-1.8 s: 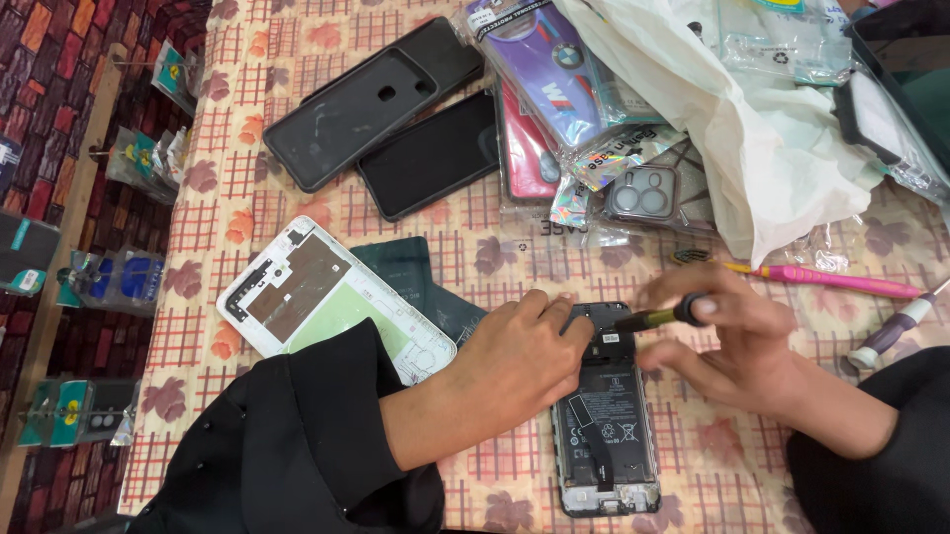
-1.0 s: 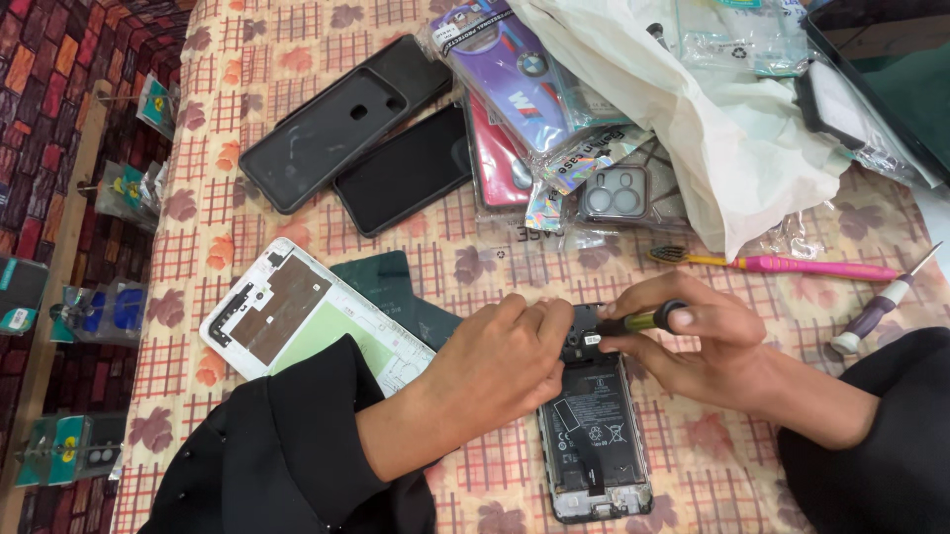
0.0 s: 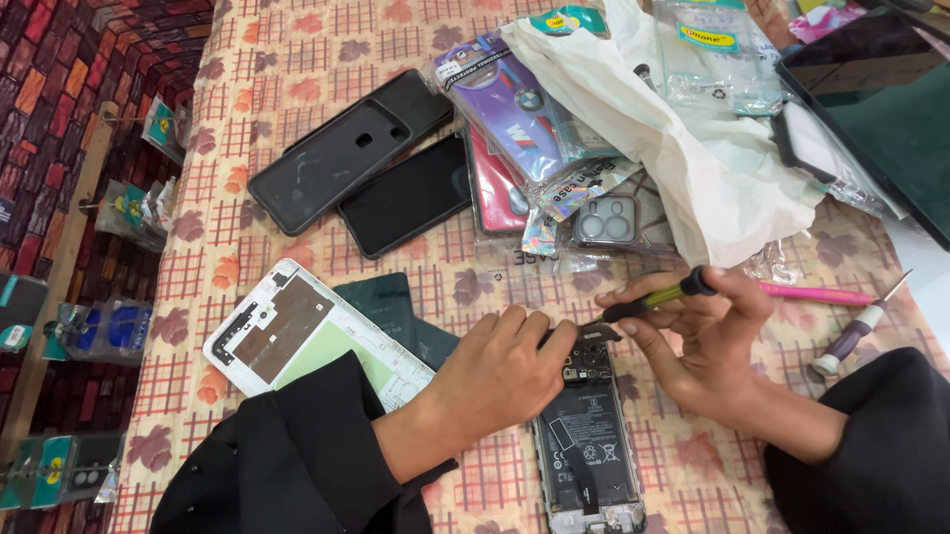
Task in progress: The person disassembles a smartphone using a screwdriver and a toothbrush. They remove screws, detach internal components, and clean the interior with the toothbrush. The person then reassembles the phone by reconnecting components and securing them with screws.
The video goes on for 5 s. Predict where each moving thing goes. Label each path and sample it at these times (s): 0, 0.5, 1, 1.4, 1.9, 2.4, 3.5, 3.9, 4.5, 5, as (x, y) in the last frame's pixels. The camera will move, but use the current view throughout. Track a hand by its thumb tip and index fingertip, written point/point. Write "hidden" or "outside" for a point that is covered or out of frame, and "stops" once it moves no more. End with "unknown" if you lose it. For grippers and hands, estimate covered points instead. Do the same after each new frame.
green and black screwdriver: (653, 300) (636, 324) (634, 331) (649, 312) (611, 293) (557, 304) (546, 315) (531, 306) (538, 310) (545, 295)
black plastic motherboard cover: (588, 337) (583, 346) (584, 352) (531, 360) (500, 362) (501, 367) stops
left hand: (553, 373)/(556, 334) (574, 365)/(564, 327) (562, 350)/(565, 334) (505, 352)/(504, 337) (475, 351)/(452, 353) (471, 360)/(453, 355) (473, 359)/(457, 355) (474, 360)/(455, 357) (477, 368)/(454, 362) (469, 359)/(443, 366)
right hand: (629, 326)/(696, 274) (607, 333)/(673, 310) (604, 340)/(669, 324) (618, 329)/(690, 298) (587, 323)/(654, 251) (537, 336)/(594, 257) (534, 342)/(572, 276) (534, 325)/(564, 274) (512, 349)/(557, 272) (523, 340)/(571, 255)

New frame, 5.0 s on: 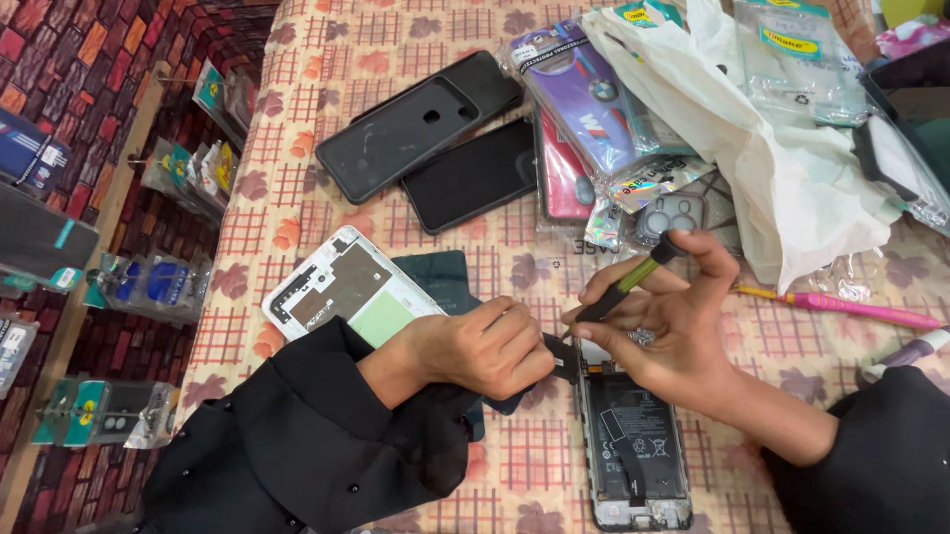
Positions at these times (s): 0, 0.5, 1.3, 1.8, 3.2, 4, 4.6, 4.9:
green and black screwdriver: (625, 285) (627, 293) (627, 299) (629, 303) (617, 312) (605, 302) (662, 273) (655, 279)
black plastic motherboard cover: (557, 357) (559, 358) (560, 361) (560, 362) (561, 364) (564, 359) (539, 326) (554, 352)
left hand: (536, 341)/(510, 346) (536, 340)/(513, 344) (540, 341)/(514, 344) (539, 345)/(514, 345) (540, 350)/(522, 345) (541, 351)/(545, 335) (535, 330)/(526, 325) (534, 348)/(530, 345)
right hand: (590, 328)/(664, 245) (591, 336)/(670, 249) (587, 335)/(665, 263) (587, 341)/(669, 267) (588, 347)/(653, 276) (587, 341)/(633, 269) (635, 299)/(722, 231) (622, 312)/(711, 231)

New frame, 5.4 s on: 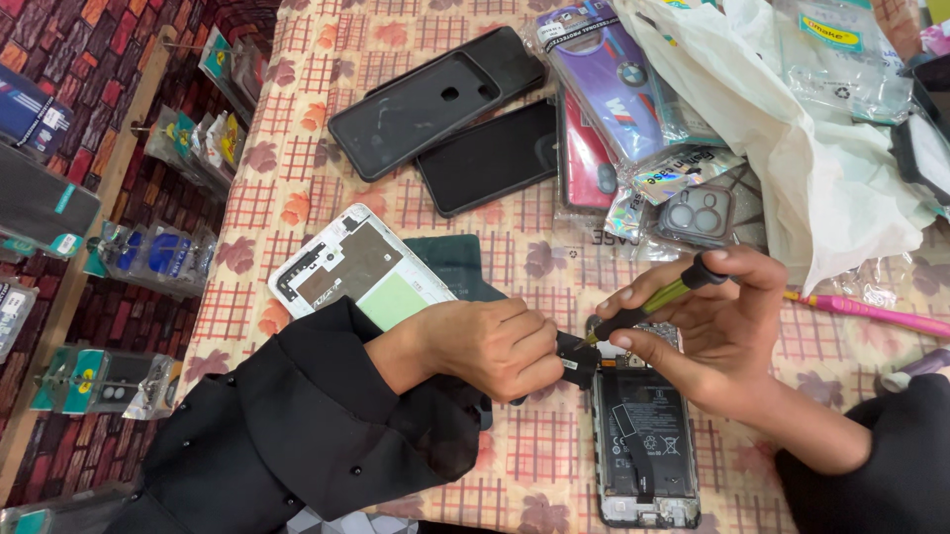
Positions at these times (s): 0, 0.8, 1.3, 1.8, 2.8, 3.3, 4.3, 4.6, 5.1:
green and black screwdriver: (655, 303) (645, 311) (643, 313) (625, 317) (622, 320) (621, 312) (733, 263) (720, 264) (715, 268)
black plastic motherboard cover: (573, 359) (574, 365) (574, 368) (575, 370) (573, 372) (572, 370) (541, 275) (535, 277) (540, 285)
left hand: (541, 364)/(523, 351) (555, 367)/(526, 365) (556, 362)/(527, 363) (549, 367)/(528, 361) (552, 371)/(528, 365) (553, 372)/(529, 362) (541, 283)/(540, 261) (533, 282)/(536, 264) (533, 290)/(543, 270)
right hand: (622, 341)/(699, 262) (610, 347)/(689, 270) (612, 352)/(688, 271) (601, 351)/(652, 278) (606, 360)/(653, 287) (599, 369)/(651, 281) (681, 296)/(817, 224) (673, 297)/(806, 221) (672, 297)/(794, 219)

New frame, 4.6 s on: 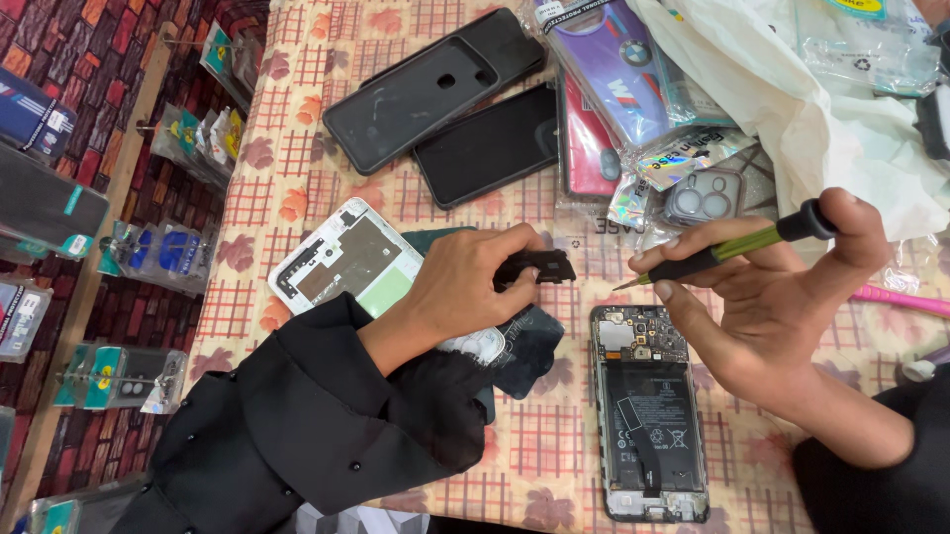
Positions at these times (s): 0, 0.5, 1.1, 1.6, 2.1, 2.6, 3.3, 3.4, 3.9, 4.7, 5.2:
green and black screwdriver: (724, 251) (719, 255) (714, 251) (712, 250) (718, 249) (708, 242) (676, 285) (669, 293) (658, 309) (637, 326) (651, 312)
black plastic motherboard cover: (536, 268) (541, 276) (543, 291) (550, 292) (553, 297) (552, 298) (557, 341) stops
left hand: (534, 274)/(537, 255) (535, 281)/(544, 261) (540, 298)/(550, 269) (540, 298)/(555, 271) (536, 299)/(545, 278) (541, 314)/(561, 306) (561, 349)/(563, 364) (561, 351)/(568, 366) (559, 351)/(568, 368) (561, 360)/(564, 365) (561, 360)/(565, 365)
right hand: (676, 286)/(812, 203) (676, 285)/(800, 201) (671, 287)/(789, 203) (673, 284)/(789, 197) (675, 285)/(793, 199) (672, 280)/(784, 191) (625, 335)/(751, 223) (619, 343)/(740, 238) (611, 351)/(721, 255) (603, 360)/(658, 306) (600, 364)/(616, 309)

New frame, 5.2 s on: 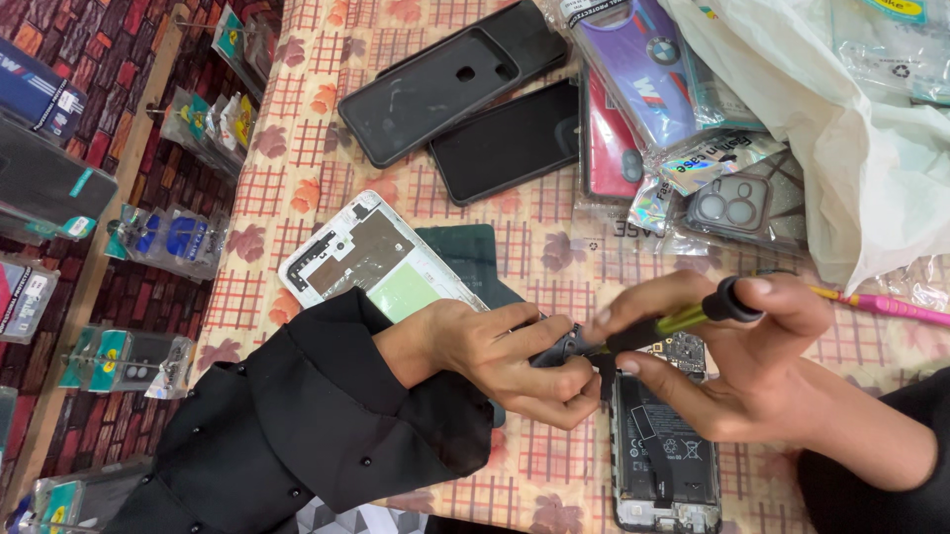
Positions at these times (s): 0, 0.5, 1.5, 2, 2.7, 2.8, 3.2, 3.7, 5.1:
green and black screwdriver: (675, 322) (664, 318) (658, 302) (674, 303) (751, 259) (749, 254) (738, 256) (729, 258) (703, 310)
black plastic motherboard cover: (570, 350) (569, 350) (574, 343) (575, 341) (572, 283) (558, 265) (550, 265) (553, 279) (564, 332)
left hand: (577, 365)/(582, 371) (576, 360)/(584, 370) (579, 358)/(583, 368) (582, 357)/(586, 367) (560, 295)/(565, 281) (549, 275)/(555, 254) (540, 274)/(555, 253) (540, 282)/(559, 263) (576, 355)/(584, 365)
right hand: (618, 371)/(641, 318) (621, 368)/(702, 292) (622, 340)/(700, 240) (626, 342)/(705, 256) (687, 296)/(827, 195) (687, 292)/(816, 190) (682, 290)/(795, 190) (674, 292)/(781, 196) (644, 349)/(776, 274)

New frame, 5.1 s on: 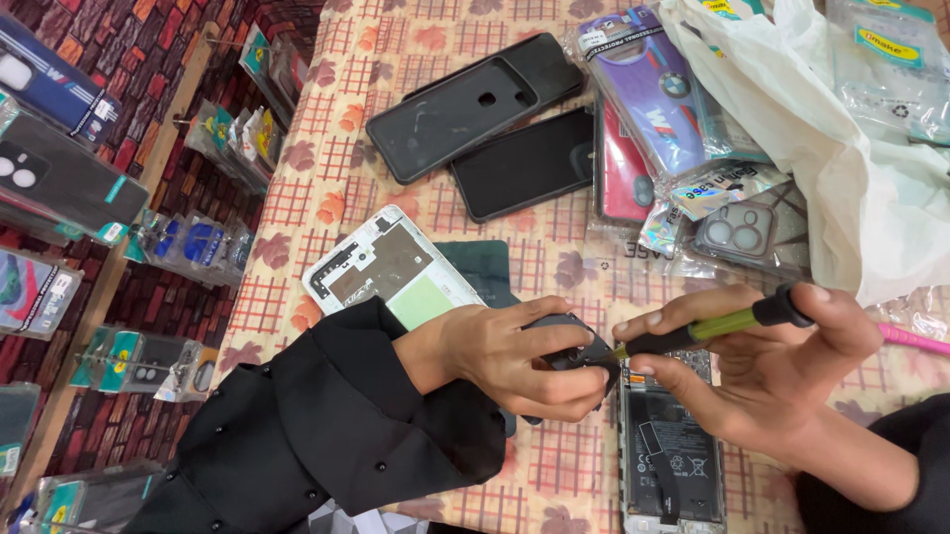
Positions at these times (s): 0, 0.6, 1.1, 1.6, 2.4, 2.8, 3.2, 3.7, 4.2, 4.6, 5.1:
green and black screwdriver: (711, 328) (711, 328) (705, 332) (697, 330) (699, 332) (699, 316) (709, 325) (781, 286) stops
black plastic motherboard cover: (574, 346) (574, 344) (573, 343) (571, 337) (572, 337) (572, 340) (572, 334) (580, 305) (562, 297) (563, 303) (572, 319)
left hand: (586, 368)/(593, 378) (590, 366)/(593, 376) (590, 370)/(589, 379) (584, 365)/(590, 375) (590, 375)/(593, 373) (592, 374)/(590, 376) (588, 375)/(599, 373) (560, 314)/(581, 299) (550, 304)/(566, 284) (550, 306)/(567, 288) (574, 321)/(581, 314)
right hand: (652, 364)/(781, 296) (651, 365)/(788, 298) (648, 365)/(780, 303) (670, 350)/(757, 296) (645, 365)/(694, 300) (652, 356)/(739, 282) (658, 348)/(777, 290) (697, 308)/(804, 229) (702, 301)/(842, 217) (700, 304)/(857, 225) (704, 305)/(816, 237)

